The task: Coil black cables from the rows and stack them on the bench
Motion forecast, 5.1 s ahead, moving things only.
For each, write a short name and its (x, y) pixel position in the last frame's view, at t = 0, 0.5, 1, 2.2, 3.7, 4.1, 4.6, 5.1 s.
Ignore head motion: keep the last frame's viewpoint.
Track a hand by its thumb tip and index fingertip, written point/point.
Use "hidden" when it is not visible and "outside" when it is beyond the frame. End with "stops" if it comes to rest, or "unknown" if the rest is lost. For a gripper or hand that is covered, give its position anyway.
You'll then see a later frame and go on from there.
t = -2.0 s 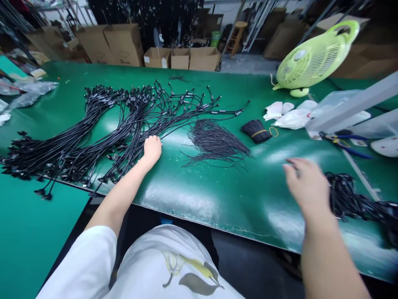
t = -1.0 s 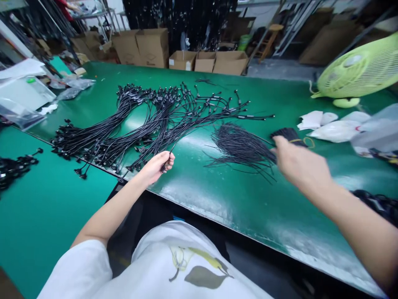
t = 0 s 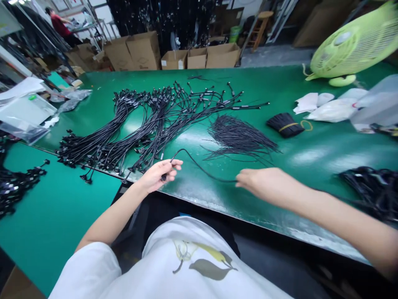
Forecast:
black cable: (200, 168) (193, 168) (188, 174) (196, 193) (211, 203) (213, 201) (216, 192) (207, 211)
left hand: (173, 164)/(180, 164) (168, 169)/(176, 173) (186, 172)/(191, 173) (202, 206)/(203, 201) (215, 220)/(216, 220) (217, 215)/(214, 219) (214, 196)/(214, 205) (217, 206)/(212, 215)
right hand: (236, 178)/(247, 183) (227, 161)/(227, 158) (203, 199)/(210, 203) (190, 180)/(187, 180) (207, 178)/(200, 191) (216, 170)/(212, 182) (226, 170)/(220, 173) (215, 208)/(210, 205)

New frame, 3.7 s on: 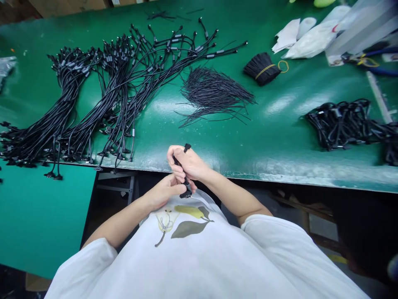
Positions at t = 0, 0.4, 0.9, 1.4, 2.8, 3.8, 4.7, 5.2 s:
black cable: (184, 172) (186, 170) (188, 159) (184, 179) (186, 144) (181, 149) (172, 141) (169, 141)
black twist tie: hidden hidden hidden hidden (240, 91) (175, 154) hidden hidden
left hand: (189, 187)/(193, 185) (191, 182)/(191, 185) (187, 164)/(189, 172) (191, 172)/(189, 181) (187, 147)/(188, 151) (179, 153)/(184, 147) (175, 163)/(167, 140) (168, 159)/(178, 155)
right hand: (174, 148)/(172, 163) (181, 136)/(183, 151) (193, 134)/(191, 139) (192, 174)/(188, 173) (246, 92)/(241, 94) (183, 161)/(181, 162) unknown

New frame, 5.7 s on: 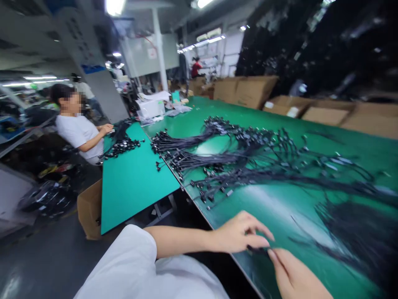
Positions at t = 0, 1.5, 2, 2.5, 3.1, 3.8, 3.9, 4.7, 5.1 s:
black cable: (261, 251) outside outside outside hidden hidden hidden hidden hidden
black cable: hidden hidden hidden hidden hidden hidden hidden (245, 140) (256, 181)
right hand: (267, 248)/(262, 252) outside outside outside unknown

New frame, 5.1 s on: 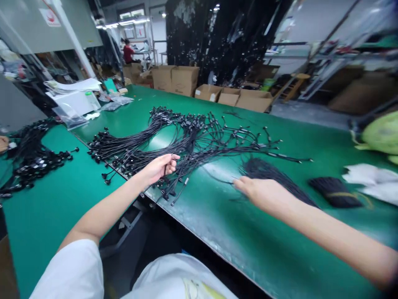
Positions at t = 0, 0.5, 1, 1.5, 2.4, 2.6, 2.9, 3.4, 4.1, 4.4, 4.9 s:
black cable: (205, 170) (208, 186) (214, 205) (222, 216) (219, 247) (227, 251) (240, 267) (257, 260) (235, 265) (237, 265) (246, 238)
left hand: (175, 157)/(179, 160) (191, 185)/(200, 189) (216, 196)/(218, 198) (220, 205)/(221, 220) (228, 266)/(227, 264) (234, 258)/(235, 265) (237, 263)/(243, 282) (259, 263)/(253, 274) (243, 260)/(233, 272) (249, 260)/(237, 271) (249, 238)/(239, 245)
right hand: (245, 188)/(239, 191) (268, 196)/(265, 194) (234, 240)/(232, 243) (235, 203)/(226, 211) (215, 224)/(212, 224) (225, 224)/(222, 228) (240, 219)/(235, 223) (268, 226)/(258, 231) (239, 265)/(242, 264) (251, 268)/(245, 260) (307, 226)/(303, 224)

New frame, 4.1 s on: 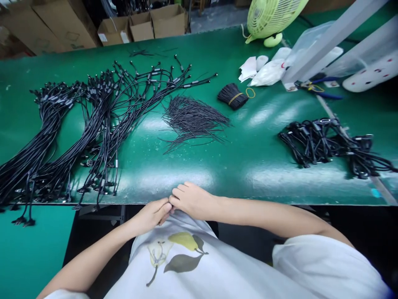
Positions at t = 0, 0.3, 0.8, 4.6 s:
black cable: (170, 208) (168, 209) (168, 185) (140, 186)
black twist tie: hidden hidden (212, 137) (151, 197)
left hand: (171, 203)/(171, 213) (174, 200)/(172, 211) (166, 186)/(167, 193) (142, 185)/(149, 183)
right hand: (173, 206)/(177, 202) (176, 204)/(176, 198) (217, 138)/(216, 137) (155, 191)/(161, 201)

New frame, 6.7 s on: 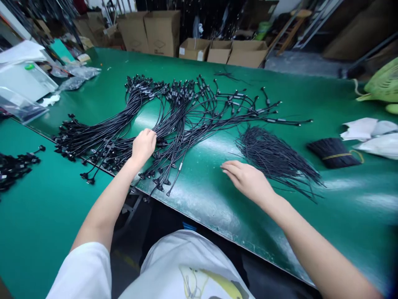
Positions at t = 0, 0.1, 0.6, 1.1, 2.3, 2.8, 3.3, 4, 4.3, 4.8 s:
black cable: (158, 127) (168, 137) (184, 129) (229, 208) (226, 225) (236, 245) (244, 246) (205, 198) (202, 195) (214, 199)
left hand: (156, 137)/(158, 138) (163, 144)/(165, 146) (112, 170)/(114, 171) (214, 212)/(218, 213) (230, 234)/(223, 239) (234, 249)/(234, 259) (234, 232)/(249, 258) (207, 194)/(209, 204) (205, 194)/(209, 204) (221, 208)/(214, 216)
right hand: (224, 171)/(218, 166) (203, 161)/(196, 150) (241, 96)/(250, 98) (233, 198)/(244, 195) (247, 204)/(221, 203) (244, 211)/(225, 214) (274, 209)/(238, 212) (214, 225)/(211, 208) (209, 218)/(205, 206) (234, 229)/(223, 217)

